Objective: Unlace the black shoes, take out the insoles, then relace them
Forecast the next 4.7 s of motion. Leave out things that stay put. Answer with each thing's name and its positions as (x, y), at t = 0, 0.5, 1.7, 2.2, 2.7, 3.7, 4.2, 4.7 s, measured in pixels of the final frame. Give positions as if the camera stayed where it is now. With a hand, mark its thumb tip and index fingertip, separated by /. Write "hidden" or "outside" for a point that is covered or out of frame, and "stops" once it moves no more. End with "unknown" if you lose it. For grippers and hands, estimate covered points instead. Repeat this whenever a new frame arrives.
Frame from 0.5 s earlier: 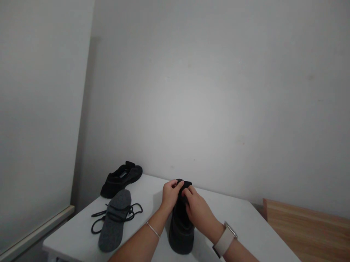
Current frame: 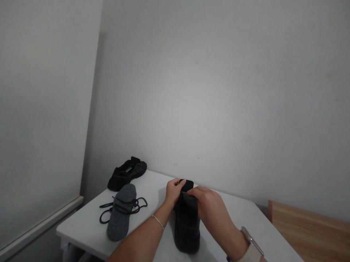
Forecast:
black shoe: (187, 221) hidden (180, 182) (148, 179) stops
gray insole: (189, 205) hidden (127, 210) stops

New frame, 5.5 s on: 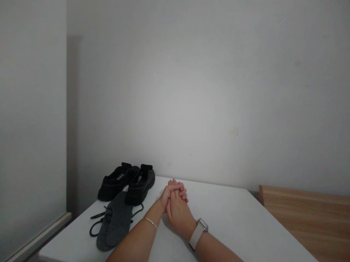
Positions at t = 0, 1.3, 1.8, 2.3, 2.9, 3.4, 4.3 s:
black shoe: (140, 185) (140, 185) (140, 183) (176, 174) (196, 212) (195, 211) (194, 205)
right hand: (171, 203)/(169, 183) (151, 191)/(147, 180) (135, 192)/(137, 183) (177, 190)/(178, 191) (209, 239)/(204, 238) (210, 243)/(202, 247) (118, 213)/(131, 198)

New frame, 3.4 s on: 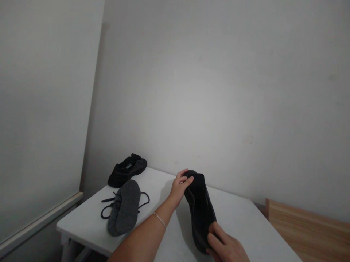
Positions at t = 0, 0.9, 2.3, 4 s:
gray insole: (128, 207) (128, 207) (208, 198) hidden
left hand: (193, 178)/(193, 185) (186, 181)/(183, 185) unknown
right hand: (217, 247)/(208, 250) (130, 201)/(142, 189) (206, 191)/(200, 193) (192, 195)/(189, 195)

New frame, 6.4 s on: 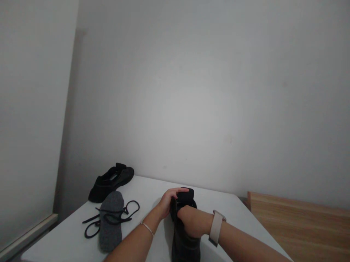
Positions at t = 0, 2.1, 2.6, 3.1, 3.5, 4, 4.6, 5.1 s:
black shoelace: (122, 213) (119, 218) (164, 176) (189, 187) (188, 190) (193, 203) (200, 208) (200, 208)
left hand: (177, 199)/(189, 191) (176, 184)/(177, 194) (175, 187)/(172, 176) (176, 183)/(178, 182) (163, 180)/(160, 175) (146, 174)/(146, 174) (177, 194)/(176, 195) (172, 201)/(174, 201)
right hand: (185, 228)/(182, 230) (127, 219)/(123, 215) (168, 171)/(168, 171) (196, 183)/(194, 183) (221, 184)/(220, 184) (233, 185)/(232, 184) (197, 198)/(197, 200) (195, 202)/(196, 204)

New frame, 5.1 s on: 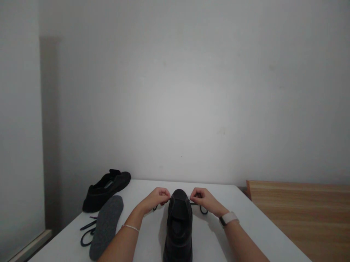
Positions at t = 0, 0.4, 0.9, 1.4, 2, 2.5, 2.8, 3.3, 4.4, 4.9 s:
black shoelace: (196, 205) (195, 204) (200, 208) (200, 209) (200, 211) (194, 204) (191, 201) (185, 194) (171, 192) (181, 178)
left hand: (167, 201)/(170, 200) (167, 199)/(170, 199) (170, 197)/(168, 197) (171, 201)/(170, 199) (177, 191)/(176, 196) (185, 199)/(182, 199) (182, 197)/(183, 196) (182, 177)/(184, 176) unknown
right hand: (190, 199)/(192, 200) (191, 199)/(193, 200) (188, 201)/(192, 202) (188, 201)/(191, 203) (188, 200)/(187, 198) (186, 201)/(183, 201) (185, 193)/(182, 196) (182, 177)/(184, 177) (178, 186)/(173, 186) (188, 168)/(185, 168)

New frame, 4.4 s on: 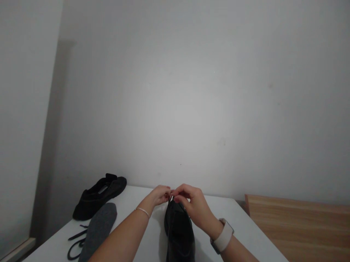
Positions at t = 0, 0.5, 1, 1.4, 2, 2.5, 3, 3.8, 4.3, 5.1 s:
black shoelace: (171, 204) (181, 189) (188, 175) (182, 180) (183, 179) (182, 180) (181, 202) (188, 210) (188, 213) (185, 212)
right hand: (178, 197)/(173, 197) (190, 179)/(187, 179) (199, 137)/(198, 137) (190, 136)/(190, 135) (189, 135)/(190, 133) (195, 146)/(192, 141) (226, 153)/(230, 158) (194, 208)/(195, 207) (190, 213)/(192, 215) (189, 214)/(188, 217)

